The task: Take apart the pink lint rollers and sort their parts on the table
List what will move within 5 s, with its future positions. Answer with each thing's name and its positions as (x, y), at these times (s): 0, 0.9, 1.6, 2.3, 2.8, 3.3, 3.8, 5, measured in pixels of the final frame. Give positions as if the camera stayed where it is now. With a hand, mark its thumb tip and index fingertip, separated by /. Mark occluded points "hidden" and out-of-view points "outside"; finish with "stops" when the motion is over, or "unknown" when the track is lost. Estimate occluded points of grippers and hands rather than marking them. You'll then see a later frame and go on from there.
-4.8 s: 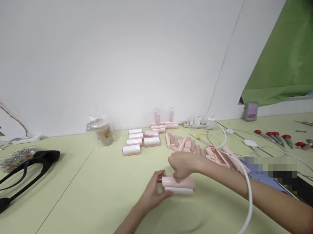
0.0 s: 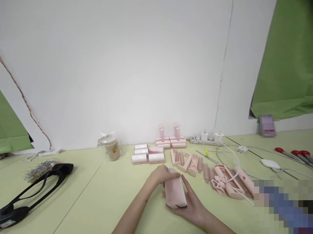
white lint roll: (176, 190) (180, 206) (168, 213) (169, 212) (177, 182) (174, 177) (161, 179) (152, 173)
translucent pink roller cover: (175, 192) (168, 182) (173, 192) stops
pink roller frame: (174, 157) (174, 157) (174, 157) (174, 157) (174, 157) (174, 157) hidden (187, 181)
left hand: (179, 175)/(170, 178) (161, 186)/(158, 173) (171, 192)/(170, 181) (170, 192)/(171, 183) (172, 170)/(177, 173) (170, 166)/(181, 171) (154, 165)/(159, 167) (146, 162)/(148, 161)
right hand: (181, 175)/(167, 181) (177, 186)/(167, 198) (180, 181)/(178, 177) (178, 186)/(171, 183) (181, 192)/(177, 191) (178, 198)/(171, 192) (168, 150)/(170, 147) (181, 165)/(178, 170)

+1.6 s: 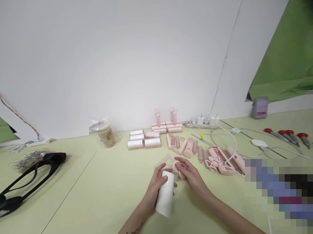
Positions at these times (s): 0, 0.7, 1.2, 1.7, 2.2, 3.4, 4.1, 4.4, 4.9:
white lint roll: (165, 194) (166, 193) (175, 166) (173, 163) (157, 165) (148, 160) (163, 166) (166, 177) (181, 212)
pink roller frame: (170, 142) (170, 142) (170, 142) (170, 142) hidden (184, 163) (168, 159) (175, 175) (187, 216)
left hand: (168, 175)/(167, 165) (167, 176)/(168, 167) (169, 155)/(173, 157) (167, 151)/(178, 155) (151, 150)/(155, 152) (142, 148)/(144, 147) (154, 153)/(156, 149) (173, 163)/(161, 154) (192, 233)/(183, 197)
right hand: (177, 164)/(175, 160) (175, 169)/(168, 166) (179, 175)/(175, 175) (175, 181)/(169, 176) (165, 136)/(166, 132) (178, 149)/(175, 154) (164, 152)/(163, 150) (171, 158)/(167, 160) (194, 209)/(186, 208)

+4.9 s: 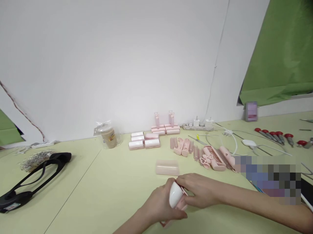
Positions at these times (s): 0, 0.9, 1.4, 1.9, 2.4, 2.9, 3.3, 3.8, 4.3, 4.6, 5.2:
white lint roll: (175, 196) (168, 179) (167, 165) (165, 172) (163, 173) (173, 180) (172, 180) (172, 180) (174, 184) stops
translucent pink roller cover: (167, 168) (167, 168) (168, 172) (167, 175) (165, 176) (174, 184) (173, 184) (173, 183) (174, 187) stops
pink roller frame: (181, 201) (176, 179) (168, 158) (165, 166) (163, 166) (171, 173) (170, 173) (168, 172) (173, 176) stops
translucent pink handle: (172, 143) (172, 143) (172, 143) (174, 150) (176, 158) (178, 167) (177, 166) (176, 168) (171, 167) (172, 164) (170, 168)
pink heart-shaped cap: hidden hidden hidden hidden hidden hidden hidden hidden hidden (203, 158) (182, 146)
left hand: (185, 215)/(179, 187) (177, 187)/(168, 166) (164, 175)/(157, 160) (164, 179)/(159, 160) (164, 180)/(160, 162) (172, 190)/(170, 173) (173, 190)/(170, 173) (175, 190)/(170, 176) (167, 195)/(158, 161) (184, 167)/(180, 158) (179, 165)/(178, 171)
right hand: (187, 196)/(180, 196) (179, 186)/(174, 182) (167, 158)/(164, 153) (165, 146)/(164, 148) (165, 142)/(166, 140) (181, 163)/(178, 162) (173, 164)/(179, 163) (173, 159)/(175, 163) (192, 153)/(193, 158) (204, 159)/(205, 161) (185, 148)/(182, 147)

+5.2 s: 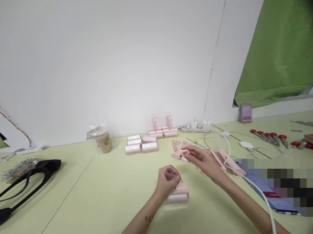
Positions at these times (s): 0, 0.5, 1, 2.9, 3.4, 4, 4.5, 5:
white lint roll: (177, 198) (177, 198) (177, 198) (171, 138) (172, 138) stops
translucent pink roller cover: (177, 201) (177, 201) (177, 201) (171, 140) (172, 140) stops
pink roller frame: (179, 189) (179, 189) (179, 189) (171, 135) (172, 134) stops
translucent pink handle: (170, 175) (171, 177) (171, 175) (171, 127) stops
pink heart-shaped cap: (183, 153) (169, 166) (170, 164) (170, 121) (171, 120) stops
white lint roll: (150, 146) (150, 146) (150, 146) (150, 146) (150, 146) (166, 161) (178, 168) (180, 173)
translucent pink roller cover: (150, 150) (150, 150) (150, 150) (150, 150) (150, 150) (166, 164) (167, 160) (158, 167)
left hand: (180, 173)/(178, 179) (160, 163)/(174, 175) (170, 168)/(173, 172) (132, 162)/(132, 164) (134, 162)/(134, 166) (162, 154)/(154, 150) (170, 146)/(165, 148) (156, 169)/(151, 161)
right hand: (185, 153)/(182, 152) (168, 167)/(168, 167) (168, 168)/(164, 173) (168, 123)/(167, 121) (160, 128)/(159, 122) (167, 153)/(160, 153) (177, 157)/(169, 160) (177, 159)/(169, 161)

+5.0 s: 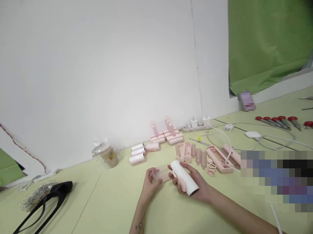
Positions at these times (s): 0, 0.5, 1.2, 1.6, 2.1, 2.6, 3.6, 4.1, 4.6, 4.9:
white lint roll: (185, 178) (183, 179) (181, 197) (183, 199) (163, 175) (161, 175) (153, 182) (161, 184) (171, 190) (173, 192)
pink roller frame: (181, 152) (181, 152) (181, 152) (181, 152) (181, 152) (181, 152) (181, 152) (177, 197) (183, 199) (185, 199)
left hand: (161, 178)/(156, 169) (178, 191)/(176, 177) (162, 178)/(168, 173) (170, 184)/(171, 174) (152, 174)/(156, 171) (153, 176)/(157, 173) (147, 172)/(153, 169) (150, 170)/(154, 172) (162, 173)/(170, 174) (175, 184)/(170, 173)
right hand: (179, 164)/(171, 167) (177, 166)/(174, 169) (170, 177)/(169, 195) (169, 178)/(170, 197) (174, 182)/(171, 161) (171, 193)/(164, 174) (175, 154)/(178, 154) (168, 168)/(175, 180) (173, 170)/(181, 181) (173, 170)/(181, 180)

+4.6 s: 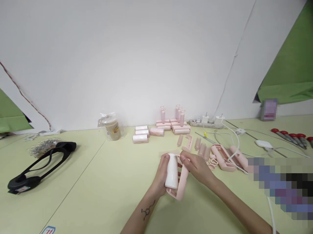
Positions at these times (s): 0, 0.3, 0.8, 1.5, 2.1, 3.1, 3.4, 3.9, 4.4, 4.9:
white lint roll: (172, 172) (174, 173) (179, 181) (180, 186) (181, 163) (176, 171) (179, 174) (180, 176) stops
translucent pink roller cover: (170, 158) (170, 158) (170, 158) (170, 158) (170, 158) (175, 173) (179, 176) (180, 179) stops
pink roller frame: (182, 181) (185, 181) (186, 187) (186, 192) (189, 159) (173, 164) (179, 167) stops
translucent pink handle: hidden hidden (199, 144) (199, 144) (199, 144) (199, 144) (199, 144) (197, 143) (191, 136) (183, 161)
left hand: (169, 155)/(174, 158) (182, 167)/(176, 157) (184, 197)/(183, 176) (183, 205)/(181, 176) (177, 172)/(157, 143) (169, 173)/(165, 156) (170, 177)/(169, 160) (172, 180)/(170, 162) stops
right hand: (180, 155)/(185, 166) (181, 155)/(185, 165) (191, 183)/(188, 181) (192, 186)/(182, 177) (186, 155)/(180, 150) (178, 161)/(174, 157) (206, 161)/(209, 164) (195, 137)/(196, 134) (193, 129)/(191, 127) (182, 161)/(178, 155)

